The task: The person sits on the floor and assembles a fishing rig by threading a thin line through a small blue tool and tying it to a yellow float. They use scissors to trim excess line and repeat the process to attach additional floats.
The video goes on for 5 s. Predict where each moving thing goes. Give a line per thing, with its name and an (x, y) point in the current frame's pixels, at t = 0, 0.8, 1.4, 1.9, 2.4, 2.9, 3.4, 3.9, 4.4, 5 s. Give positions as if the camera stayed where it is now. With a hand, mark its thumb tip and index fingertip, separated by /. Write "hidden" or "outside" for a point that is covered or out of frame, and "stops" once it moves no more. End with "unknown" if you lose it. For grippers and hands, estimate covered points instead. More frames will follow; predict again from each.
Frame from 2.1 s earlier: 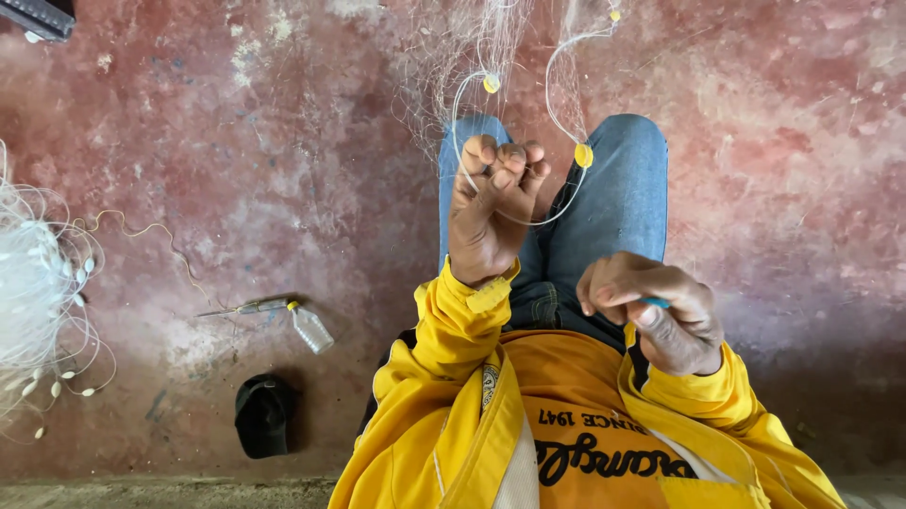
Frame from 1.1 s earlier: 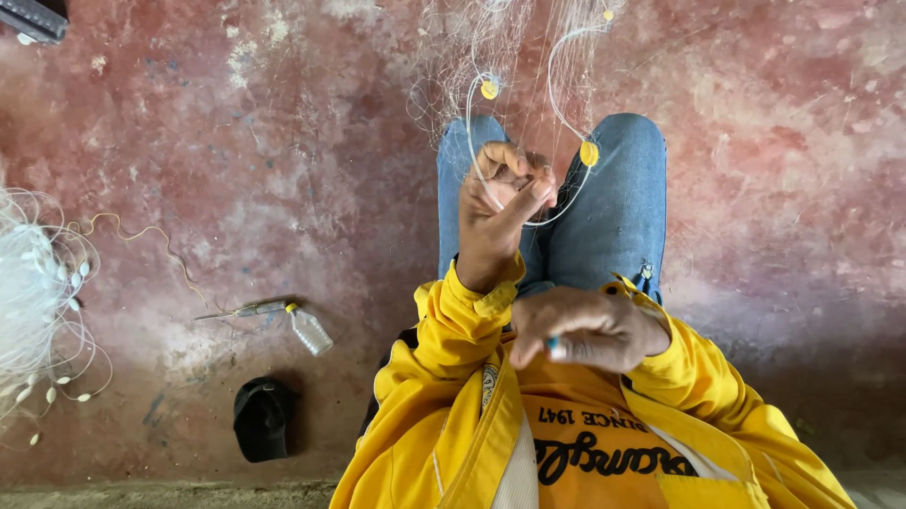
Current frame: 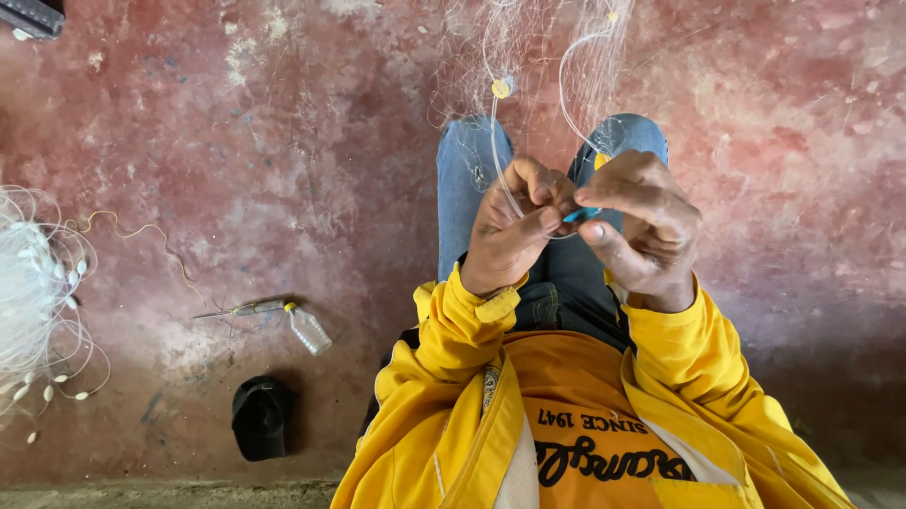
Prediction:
blue netting needle: (580, 215) (830, 281) (639, 236) (611, 250) (592, 262) (585, 264) (583, 264) (591, 264) (585, 264) (574, 268)
left hand: (559, 213)/(535, 196) (511, 181)/(492, 172) (496, 184)/(489, 164) (496, 179)/(492, 164) (498, 182)/(494, 171) (500, 181)/(496, 169) (502, 177)/(501, 166) (504, 172)/(508, 168) (500, 169)/(507, 167) (496, 170)/(503, 170)
right hand: (585, 221)/(580, 198) (881, 303)/(838, 301) (623, 250)/(605, 230) (583, 258)/(571, 233) (561, 253)/(545, 241) (559, 262)/(542, 251) (557, 262)/(540, 253) (560, 261)/(549, 249) (555, 260)/(541, 249) (549, 261)/(533, 250)

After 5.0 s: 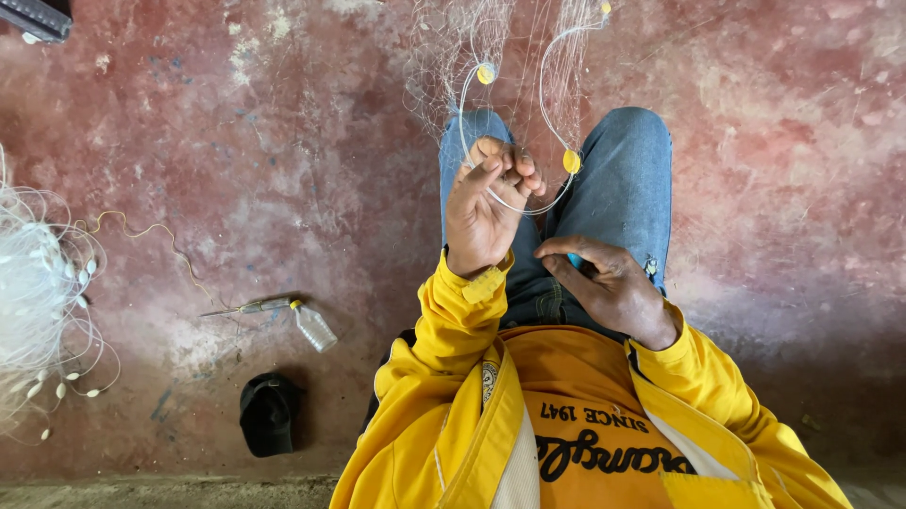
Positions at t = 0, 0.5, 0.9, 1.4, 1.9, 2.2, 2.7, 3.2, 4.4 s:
blue netting needle: (573, 260) (571, 260) (571, 261) (591, 270) (617, 287) (625, 297) (635, 290) (656, 251) (580, 153)
left hand: (494, 163)/(502, 163) (494, 162)/(499, 163) (493, 162)/(498, 163) (513, 165)/(503, 148) (535, 157)/(535, 143) (559, 169)/(529, 157) (564, 168)/(535, 161) (530, 147)/(533, 160) (538, 161)/(541, 175)
right hand: (549, 253)/(532, 243) (547, 252)/(529, 244) (545, 254)/(530, 246) (558, 270)/(542, 259) (570, 291)/(555, 286) (579, 301)/(563, 299) (589, 301)/(567, 295) (643, 276)/(599, 213) (597, 150)/(581, 133)

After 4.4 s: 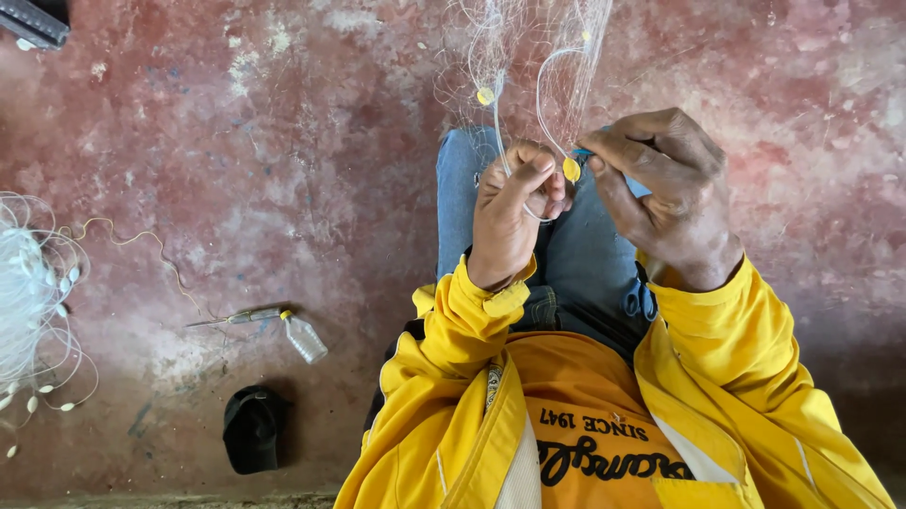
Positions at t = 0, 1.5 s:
blue netting needle: (585, 153) (675, 172)
right hand: (601, 150)/(586, 135) (691, 174)/(706, 164)

